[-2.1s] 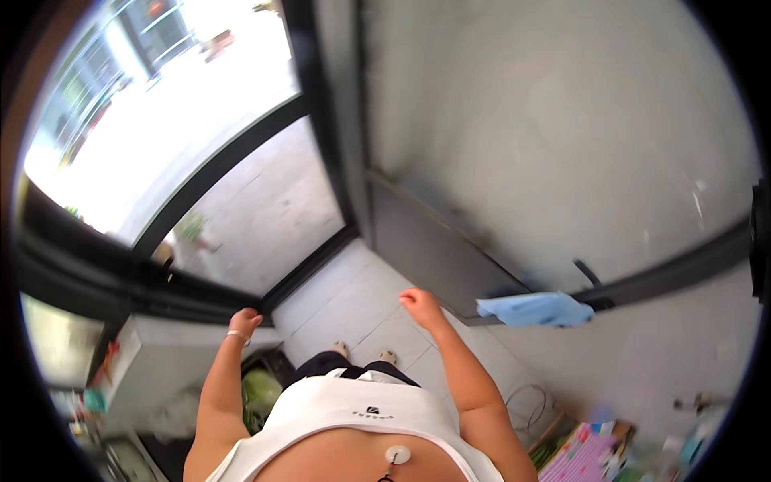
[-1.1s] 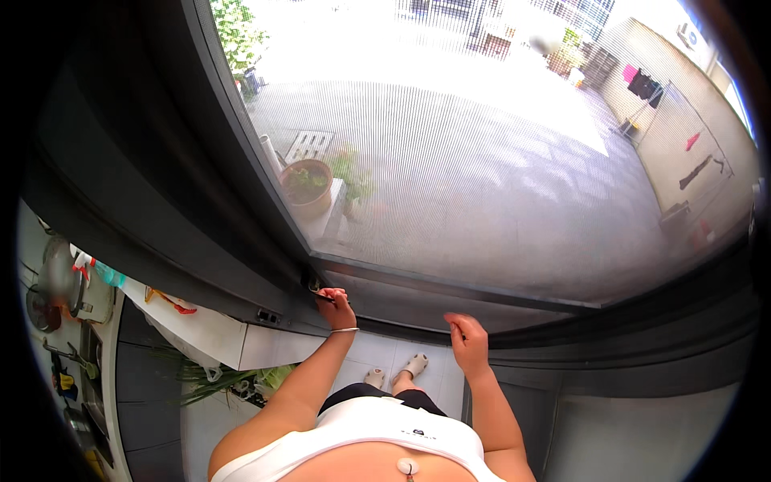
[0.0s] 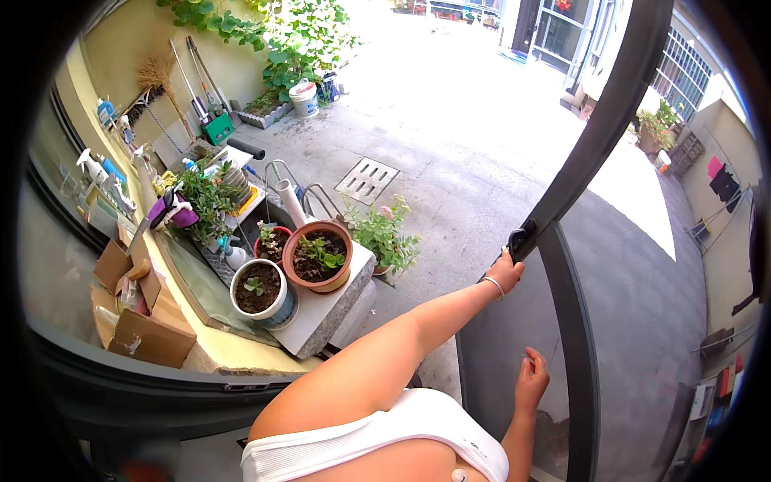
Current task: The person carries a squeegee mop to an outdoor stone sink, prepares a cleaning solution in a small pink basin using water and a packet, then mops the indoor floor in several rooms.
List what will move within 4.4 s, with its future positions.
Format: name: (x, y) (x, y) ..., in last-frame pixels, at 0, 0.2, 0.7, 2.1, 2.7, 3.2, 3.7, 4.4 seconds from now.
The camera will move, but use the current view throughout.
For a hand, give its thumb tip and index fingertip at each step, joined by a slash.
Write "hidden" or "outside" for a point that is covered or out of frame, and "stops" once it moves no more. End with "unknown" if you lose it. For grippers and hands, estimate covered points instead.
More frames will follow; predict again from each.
dark-framed screen door: (576, 319) (597, 334) (636, 312) hidden hidden hidden hidden hidden
left hand: (518, 264)/(508, 259) (555, 262)/(543, 268) (447, 239)/(440, 237) (346, 175)/(344, 182) (314, 180)/(315, 185) (281, 136)/(281, 141) (268, 163)/(272, 167) (223, 138)/(224, 142)
right hand: (526, 359)/(528, 349) (550, 290)/(562, 274) (594, 263)/(599, 265) (492, 129)/(493, 133) (396, 104)/(397, 107) (356, 97)/(357, 98) (303, 101)/(304, 102) (271, 99)/(271, 99)

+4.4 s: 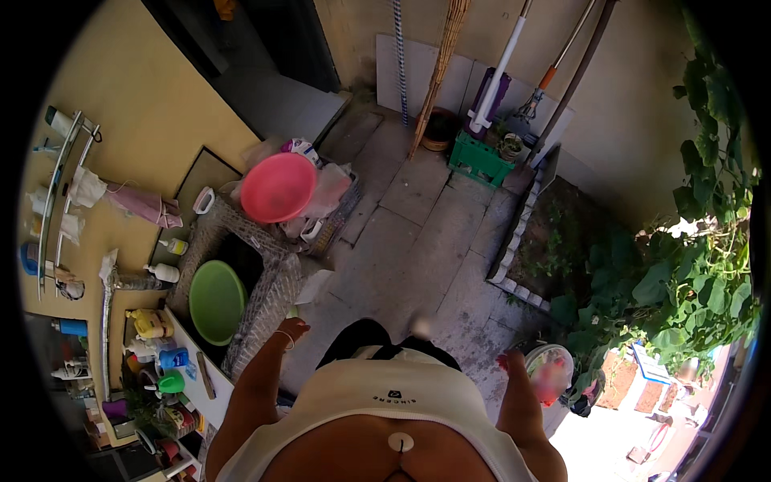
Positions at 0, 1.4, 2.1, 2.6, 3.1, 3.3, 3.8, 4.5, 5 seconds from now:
squeegee sponge mop with metal handle: hidden hidden hidden (207, 1) (207, 1) (207, 1) (211, 1) (207, 8) (214, 25)
left hand: (309, 326)/(305, 327) (307, 200)/(309, 208) (249, 77)/(246, 84) (232, 120)/(231, 123) (189, 105)/(190, 107) (184, 86)/(183, 91) (185, 85)/(183, 91) (186, 63)/(186, 65) (198, 54)/(202, 53)
right hand: (504, 351)/(502, 352) (374, 78)/(374, 81) (289, 54)/(291, 57) (245, 47)/(248, 48) (209, 33)/(208, 33) (199, 16)/(201, 15) outside outside (204, 8)/(203, 10)

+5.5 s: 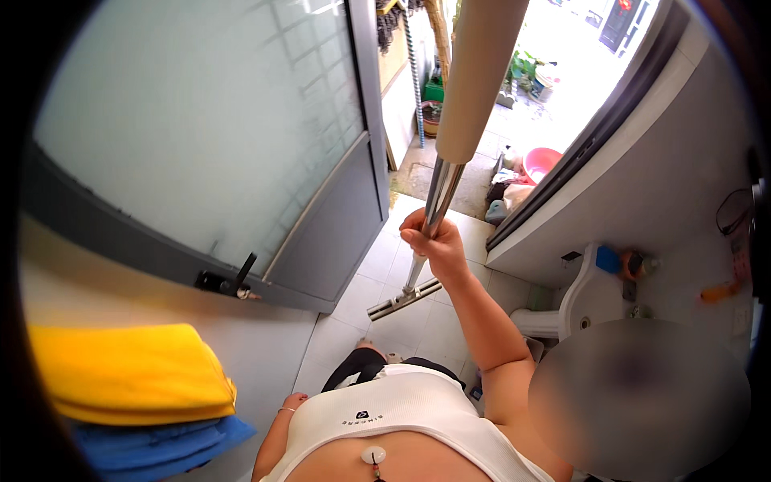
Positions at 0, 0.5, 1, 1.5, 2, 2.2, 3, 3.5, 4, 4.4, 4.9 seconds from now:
squeegee sponge mop with metal handle: (422, 251) (525, 120) (541, 79) (554, 68) (557, 55) (551, 76) (549, 87) (579, 93) (593, 120) (589, 135) (591, 139)
left hand: (311, 399)/(306, 396) (363, 269)/(355, 270) (421, 158)/(413, 158) (414, 140)/(408, 145) (506, 76)/(504, 74) (545, 82)/(548, 82) (555, 78)/(554, 76) (581, 73)/(582, 74) (598, 107)/(598, 109) (601, 124)/(600, 126) (590, 129)/(591, 131)
right hand: (403, 235)/(407, 235) (532, 84)/(527, 84) (556, 50)/(553, 47) (563, 44)/(563, 44) (558, 33)/(559, 34) (554, 34)/(555, 35) (589, 110)/(593, 113) (597, 127)/(593, 129) (615, 134)/(614, 135) (607, 152)/(604, 152) (623, 181)/(620, 185)

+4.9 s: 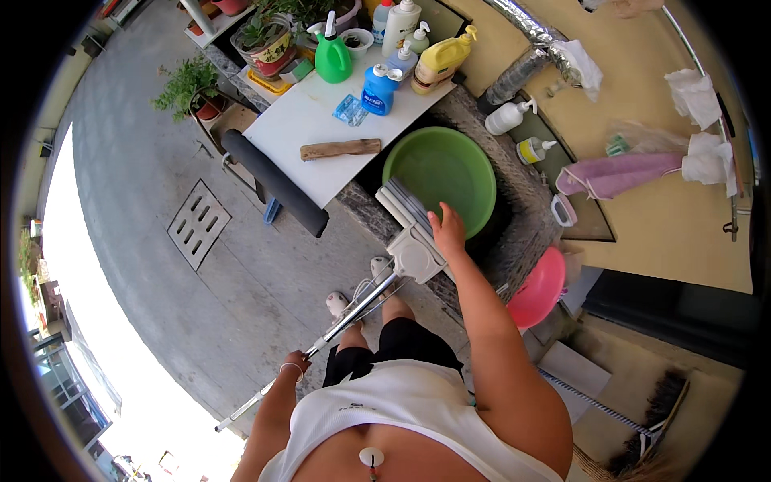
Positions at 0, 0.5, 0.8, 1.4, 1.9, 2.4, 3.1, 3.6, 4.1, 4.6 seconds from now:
squeegee sponge mop with metal handle: (323, 342) (324, 344) (331, 335) (337, 318) (339, 321) (347, 310) (374, 286) (376, 281) (362, 297) (367, 307)
left hand: (311, 363)/(304, 358) (310, 370)/(302, 368) (319, 359)/(308, 359) (328, 336)/(319, 334) (314, 329)/(310, 328) (371, 305)/(353, 279) (376, 297)/(368, 281) (380, 289)/(371, 278) (368, 274)/(360, 267) (343, 286)/(338, 282)
right hand: (428, 217)/(435, 213) (420, 214)/(426, 214) (445, 225)/(447, 221) (436, 248)/(445, 233) (422, 257)/(429, 237) (424, 256)/(428, 240) (434, 231)/(436, 215) (429, 241)/(437, 213) (441, 220)/(453, 202) (535, 246)/(529, 262)

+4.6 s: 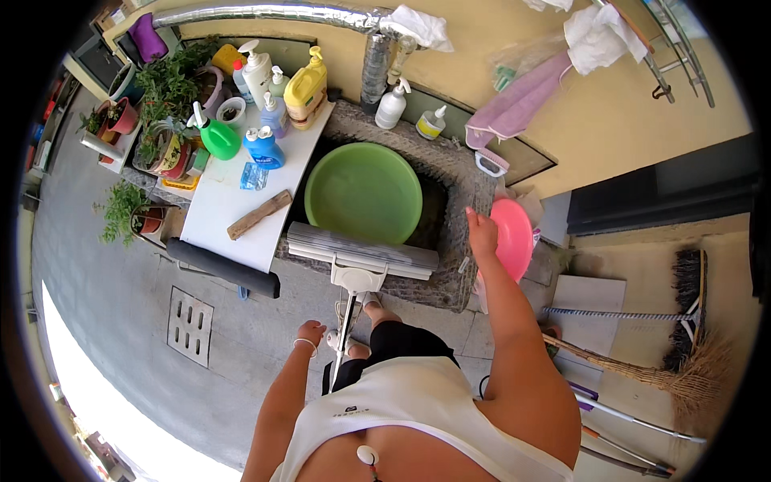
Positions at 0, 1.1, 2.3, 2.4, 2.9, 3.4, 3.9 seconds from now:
left hand: (325, 326)/(321, 324) (380, 377)/(377, 374) (379, 388)/(376, 386) (381, 385)/(378, 384) (392, 367)/(389, 362) (384, 375)/(379, 370) (386, 376)/(382, 372)
right hand: (472, 213)/(476, 229) (459, 301)/(459, 297) (454, 277)/(454, 274) (453, 279)/(453, 275) (475, 306)/(477, 302) (470, 299)/(468, 295) (459, 289)/(460, 282)

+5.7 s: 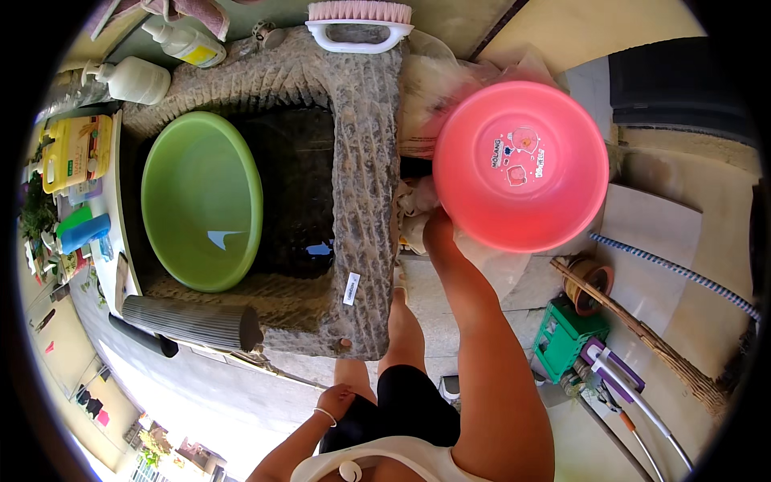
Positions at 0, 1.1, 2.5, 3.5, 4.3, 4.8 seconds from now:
crumpled beige cloth: (416, 199) (405, 202) (399, 201) hidden (410, 201) (404, 209)
right hand: (427, 214)/(431, 208) (412, 209)/(414, 201) (392, 222)/(392, 208) (405, 222)/(408, 215) (414, 227)/(410, 219) (421, 232)/(416, 219)

